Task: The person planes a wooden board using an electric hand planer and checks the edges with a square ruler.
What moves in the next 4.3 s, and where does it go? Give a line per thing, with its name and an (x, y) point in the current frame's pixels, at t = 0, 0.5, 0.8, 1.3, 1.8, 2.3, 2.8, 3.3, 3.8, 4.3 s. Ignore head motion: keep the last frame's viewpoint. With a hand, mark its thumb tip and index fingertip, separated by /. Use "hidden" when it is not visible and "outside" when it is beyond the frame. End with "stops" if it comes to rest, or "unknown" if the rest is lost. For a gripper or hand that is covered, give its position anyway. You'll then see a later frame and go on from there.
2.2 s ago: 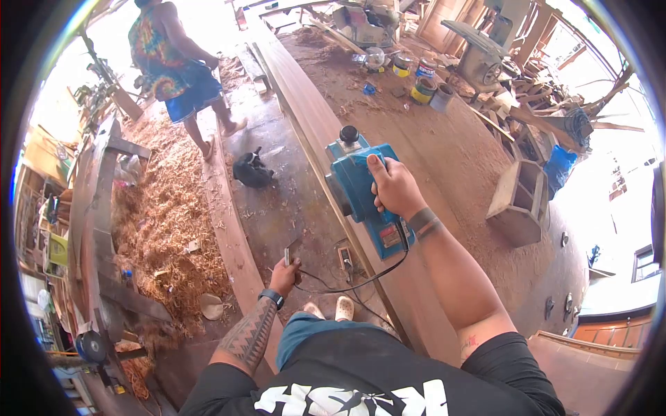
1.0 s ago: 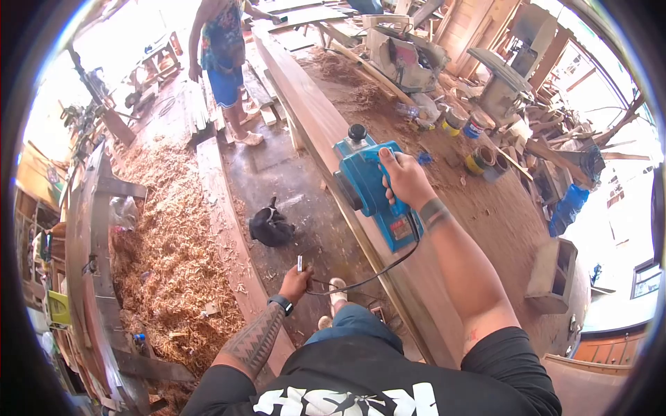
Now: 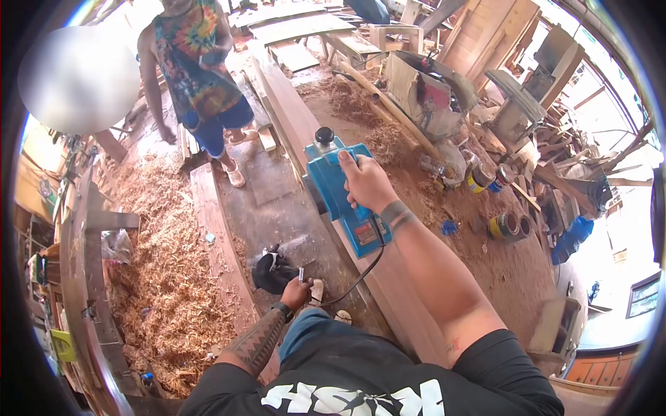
blue electric hand planer: (344, 191) (321, 149) (308, 129) (285, 97) (269, 73) (258, 57) (302, 85) (377, 149) (361, 188) (310, 191)
metal square ruler with yellow handle: (303, 272) (296, 249) (290, 236) (277, 216) (264, 193) (259, 195) (242, 230) (229, 262) (218, 290) (214, 326)
left hand: (311, 278)/(311, 284) (303, 255)/(304, 260) (298, 243)/(298, 247) (285, 220)/(288, 225) (265, 195)/(272, 199) (264, 194)/(269, 198) (241, 261)/(240, 266) (243, 259)/(242, 264) (221, 300)/(220, 303) (217, 334)/(216, 335)
right hand: (341, 152)/(349, 179) (317, 115)/(324, 139) (303, 96)/(310, 118) (282, 68)/(288, 88) (264, 45)/(270, 61) (253, 36)/(259, 45) (316, 79)/(319, 78) (401, 150)/(409, 149) (396, 193)/(399, 184) (336, 184)/(342, 179)

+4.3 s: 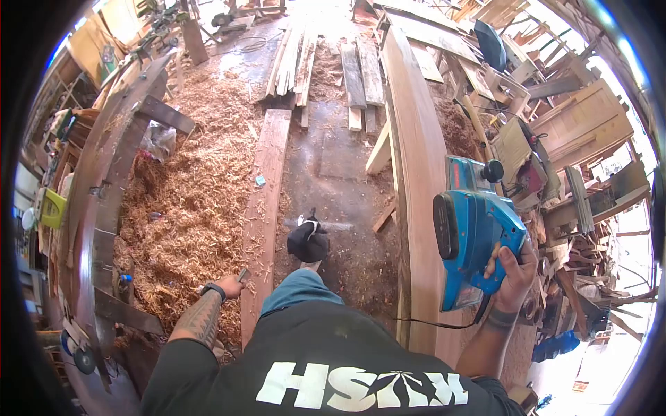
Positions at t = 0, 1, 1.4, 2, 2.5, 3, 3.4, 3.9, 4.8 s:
blue electric hand planer: (477, 235) (410, 119) (384, 59) (354, 32) (352, 7) (366, 23) (370, 29) (374, 38) (357, 56)
metal square ruler with yellow handle: (243, 276) (222, 184) (242, 144) (269, 46) (276, 35) (322, 25) (369, 26) (377, 36) (362, 48)
left hand: (243, 286)/(240, 285) (223, 189)/(220, 195) (241, 148)/(238, 154) (269, 51)/(267, 54) (275, 38)/(273, 39) (321, 29)/(320, 29) (367, 29)/(366, 31) (374, 38)/(373, 40) (361, 52)/(362, 54)
right hand: (505, 246)/(503, 241) (427, 110)/(429, 117) (389, 53)/(390, 57) (356, 28)/(358, 31) (355, 5)/(357, 7) (363, 20)/(366, 24) (365, 27)/(370, 31) (364, 31)/(372, 39) (350, 49)/(354, 55)

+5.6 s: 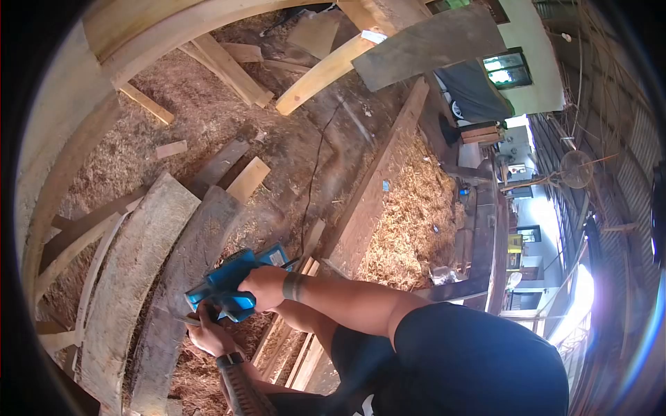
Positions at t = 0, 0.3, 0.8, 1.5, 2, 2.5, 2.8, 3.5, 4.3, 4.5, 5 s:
blue electric hand planer: (235, 284) (237, 289) (237, 289) (239, 292) (240, 293) (241, 292) (275, 298) (506, 226) (524, 106) (517, 83) (500, 31)
metal square ruler with yellow handle: (180, 317) (182, 315) (183, 315) (184, 315) (185, 315) (183, 314) (200, 324) (512, 122) (464, 29) (456, 26) (463, 10)
left hand: (199, 307)/(204, 305) (206, 303)/(205, 307) (206, 304)/(202, 306) (206, 306)/(202, 307) (208, 307)/(202, 309) (208, 307)/(204, 312) (224, 331)/(222, 328) (519, 172)/(517, 158) (470, 50)/(463, 44) (463, 46)/(456, 43) (470, 33)/(468, 32)
right hand: (257, 308)/(250, 296) (261, 314)/(254, 300) (260, 315)/(254, 302) (261, 316)/(254, 304) (264, 318)/(255, 305) (263, 316)/(256, 304) (296, 327)/(288, 317) (514, 240)/(500, 228) (529, 111)/(525, 113) (524, 88)/(521, 89) (507, 35)/(503, 33)

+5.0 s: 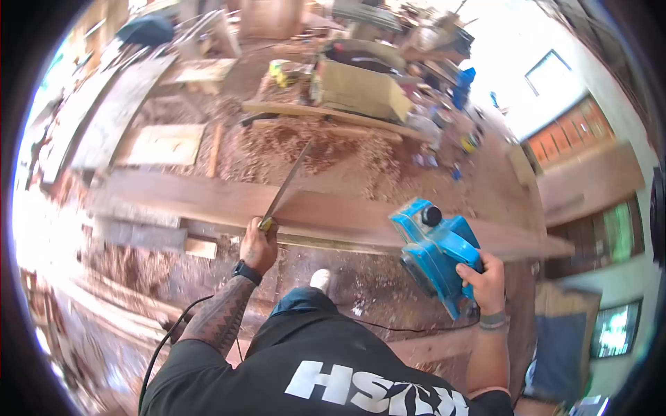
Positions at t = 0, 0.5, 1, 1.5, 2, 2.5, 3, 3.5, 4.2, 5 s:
blue electric hand planer: (439, 255) (433, 219) (454, 218) (465, 215) (465, 219) (424, 215) (317, 211) (189, 192) (444, 226) (228, 196)
metal square ruler with yellow handle: (285, 187) (276, 187) (273, 186) (272, 184) (259, 198) (304, 318) (311, 311) (306, 338) (328, 312) (313, 323)
left hand: (274, 226)/(265, 223) (279, 225)/(270, 222) (279, 221)/(268, 224) (277, 223)/(268, 223) (277, 233)/(266, 235) (325, 322)/(318, 329) (331, 324)/(325, 329) (324, 344)/(317, 349) (346, 324)/(338, 328) (333, 333)/(326, 338)
right hand: (459, 267)/(461, 263) (459, 225)/(449, 213) (468, 215)/(455, 220) (487, 209)/(479, 212) (489, 215)/(477, 219) (431, 209)/(429, 216) (290, 187)/(301, 200) (149, 166)/(162, 182) (470, 217)/(459, 224) (195, 171)/(207, 188)

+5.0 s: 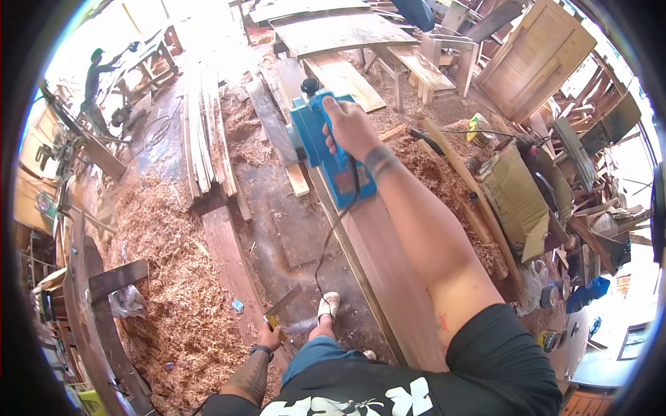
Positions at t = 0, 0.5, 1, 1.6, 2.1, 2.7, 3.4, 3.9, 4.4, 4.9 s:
blue electric hand planer: (330, 144) (332, 140) (472, 412) outside (391, 401) (330, 298) (297, 187) (264, 167) (235, 148) (244, 144)
metal square ruler with yellow handle: (281, 305) (269, 297) (316, 287) (337, 336) (258, 309) (180, 225) (205, 121) (251, 97) (248, 102) (247, 107)
left hand: (280, 327)/(273, 322) (270, 317)/(262, 314) (309, 296)/(308, 291) (318, 338)/(320, 330) (246, 318)/(241, 318) (179, 245)/(179, 243) (199, 125)/(204, 125) (244, 99)/(247, 101) (232, 106)/(244, 107) (232, 105)/(239, 108)
right hand: (326, 100)/(324, 122) (329, 100)/(329, 122) outside outside (380, 408)/(386, 407) (319, 306)/(329, 307) (285, 186)/(295, 191) (263, 158)/(269, 171) (230, 141)/(237, 152) (237, 137)/(243, 145)

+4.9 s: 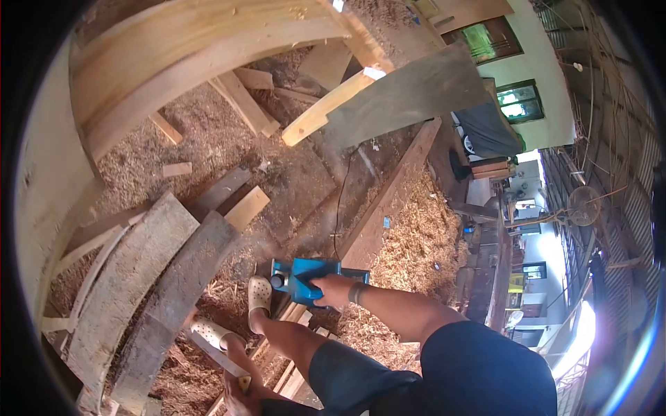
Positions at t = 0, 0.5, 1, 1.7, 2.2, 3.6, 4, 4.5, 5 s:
blue electric hand planer: (314, 282) (319, 288) (315, 293) (315, 290) (343, 302) (461, 282) (471, 233) (476, 191) (481, 164)
metal square ruler with yellow handle: (221, 359) (232, 365) (229, 363) (230, 360) (224, 365) (500, 99) (492, 30) (494, 51) (481, 46)
left hand: (253, 384)/(235, 372) (262, 391)/(251, 387) (263, 388)/(250, 386) (261, 388)/(249, 383) (252, 389)/(241, 383) (500, 108)/(498, 103) (489, 39)/(487, 34) (492, 56)/(490, 52) (481, 49)/(479, 47)
right hand: (315, 302)/(313, 285) (321, 314)/(316, 298) (315, 319)/(310, 305) (316, 316)/(311, 302) (347, 333)/(341, 313) (464, 278)/(462, 283) (482, 239)/(479, 243) (477, 193)/(477, 196) (481, 160)/(480, 164)

